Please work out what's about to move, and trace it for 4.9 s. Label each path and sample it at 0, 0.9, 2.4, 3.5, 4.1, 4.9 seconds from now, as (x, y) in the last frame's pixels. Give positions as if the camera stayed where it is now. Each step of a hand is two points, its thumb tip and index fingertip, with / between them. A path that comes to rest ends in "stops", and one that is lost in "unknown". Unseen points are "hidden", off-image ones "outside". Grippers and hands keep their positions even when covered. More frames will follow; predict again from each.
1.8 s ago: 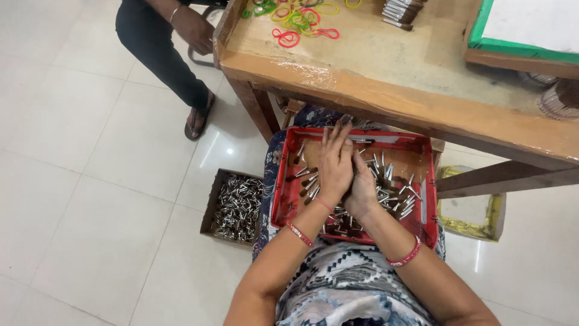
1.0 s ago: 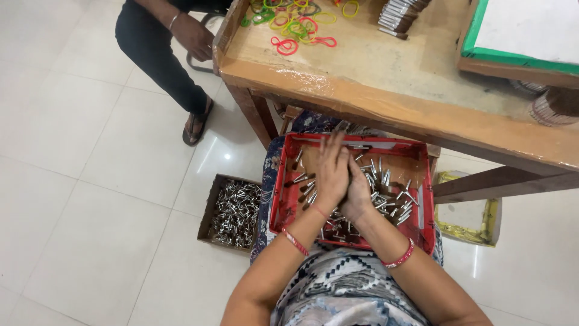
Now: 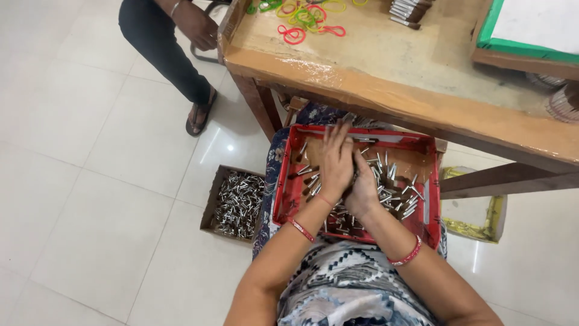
left hand: (348, 139)/(347, 122) (379, 164)/(380, 144) (370, 152)/(373, 135) (385, 167)/(388, 148) (370, 152)/(372, 136) (368, 151)/(368, 135)
right hand: (359, 151)/(343, 145) (382, 149)/(361, 132) (378, 146)/(355, 136) (397, 148)/(366, 131) (394, 150)/(369, 148) (394, 154)/(370, 155)

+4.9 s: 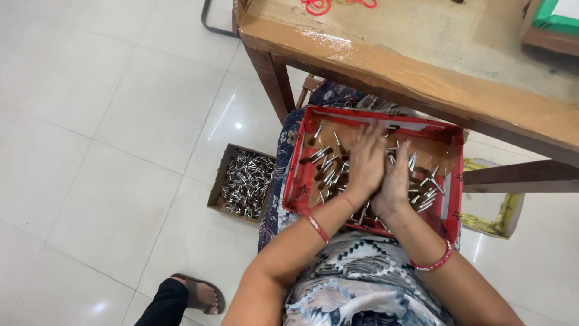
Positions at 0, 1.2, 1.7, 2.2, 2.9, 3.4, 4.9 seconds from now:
left hand: (382, 139)/(383, 122) (404, 162)/(408, 142) (402, 159)/(406, 137) (397, 153)/(399, 129) (380, 135)/(380, 116) (388, 136)/(385, 114) (338, 146)/(343, 138)
right hand: (410, 144)/(382, 143) (405, 149)/(383, 129) (419, 141)/(381, 123) (410, 138)/(383, 132) (405, 139)/(368, 139) (405, 140)/(372, 138) (399, 214)/(398, 200)

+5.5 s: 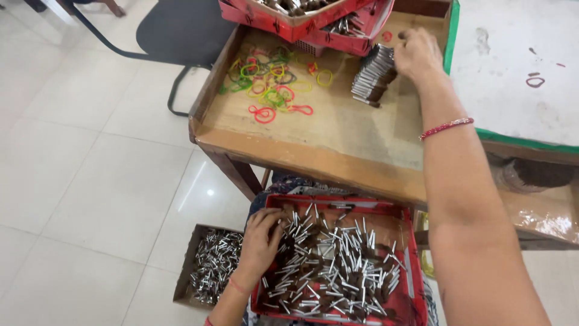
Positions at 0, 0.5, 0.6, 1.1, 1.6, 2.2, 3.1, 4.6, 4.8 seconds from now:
stacked row of brush heads: (375, 73) (366, 96) (362, 107) (355, 127) (348, 135) (358, 131) (358, 115) (376, 104) (376, 104)
handful of brush heads: hidden hidden hidden hidden hidden hidden hidden (380, 109) (403, 110)
left hand: (282, 224)/(283, 216) (286, 231)/(288, 222) (290, 229)/(292, 221) (343, 89)/(339, 81) (349, 78)/(359, 90) (333, 81)/(344, 82) (344, 85)/(353, 73) (277, 240)/(290, 236) (292, 235)/(300, 229)
right hand: (401, 42)/(402, 35) (373, 63)/(368, 64) (368, 78)/(361, 77) (357, 116)/(367, 85) (335, 136)/(353, 93) (364, 74)/(372, 93) (356, 116)/(369, 82) (370, 121)/(382, 105) (384, 115)/(395, 107)

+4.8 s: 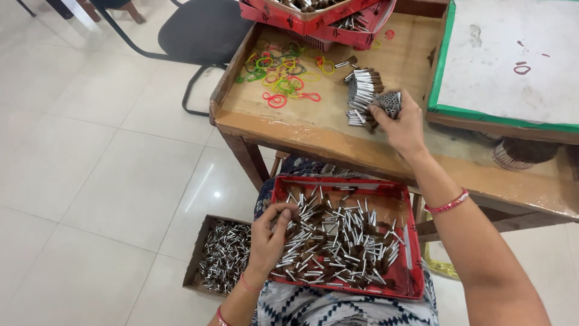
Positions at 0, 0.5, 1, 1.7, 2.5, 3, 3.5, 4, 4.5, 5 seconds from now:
handful of brush heads: (388, 103) (358, 195) (345, 225) (335, 217) (333, 207) hidden hidden hidden hidden hidden
left hand: (287, 211)/(295, 208) (356, 216)/(362, 171) (355, 247)/(359, 198) (324, 218)/(321, 189) (307, 184)/(321, 177) (344, 193)/(343, 177) (341, 191)/(342, 177) (341, 193)/(342, 174) (343, 196)/(347, 183) (345, 196)/(346, 179)
right hand: (372, 107)/(382, 101) (349, 190)/(342, 181) (337, 215)/(331, 209) (334, 201)/(328, 200) (355, 191)/(335, 189) (344, 195)/(327, 185) (349, 194)/(335, 191) (344, 192)/(331, 184) (345, 195)/(331, 185) (341, 192)/(330, 179)

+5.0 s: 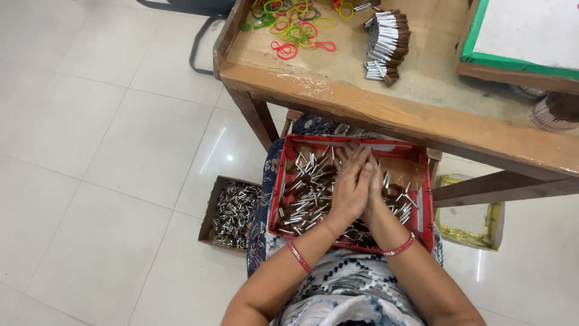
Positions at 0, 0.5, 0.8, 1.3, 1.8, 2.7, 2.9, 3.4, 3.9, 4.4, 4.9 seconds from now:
handful of brush heads: hidden hidden hidden hidden hidden (365, 169) (366, 168) (363, 165) (350, 171) (349, 174) hidden
left hand: (361, 158)/(363, 139) (366, 159)/(367, 142) (355, 152)/(356, 136) (348, 145)/(348, 130) (348, 148)/(348, 133) (359, 140)/(365, 131) (333, 163)/(334, 154) (349, 182)/(347, 176) (328, 155)/(331, 140) (323, 149)/(332, 135) (368, 161)/(370, 143)
right hand: (357, 154)/(345, 139) (367, 153)/(347, 141) (369, 160)/(354, 143) (371, 161)/(355, 142) (371, 159)/(352, 142) (381, 153)/(364, 136) (384, 151)/(365, 134) (392, 148)/(364, 140) (368, 154)/(347, 147) (362, 156)/(343, 151) (368, 160)/(354, 141)

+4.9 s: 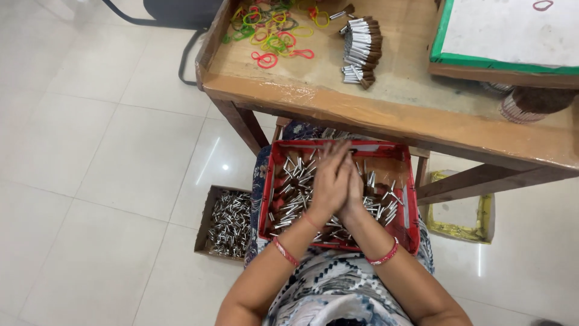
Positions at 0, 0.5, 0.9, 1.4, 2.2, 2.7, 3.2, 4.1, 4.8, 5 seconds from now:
left hand: (349, 164)/(351, 146) (347, 157)/(347, 140) (334, 152)/(335, 134) (340, 154)/(344, 138) (344, 160)/(344, 142) (339, 156)/(345, 140) (340, 159)/(346, 141) (352, 162)/(353, 147) (349, 163)/(357, 150) (338, 152)/(342, 137)
right hand: (351, 163)/(337, 145) (352, 154)/(339, 136) (342, 153)/(324, 147) (346, 157)/(331, 149) (345, 155)/(333, 143) (343, 156)/(331, 147) (344, 156)/(328, 153) (354, 158)/(335, 148) (355, 156)/(336, 143) (347, 159)/(333, 152)

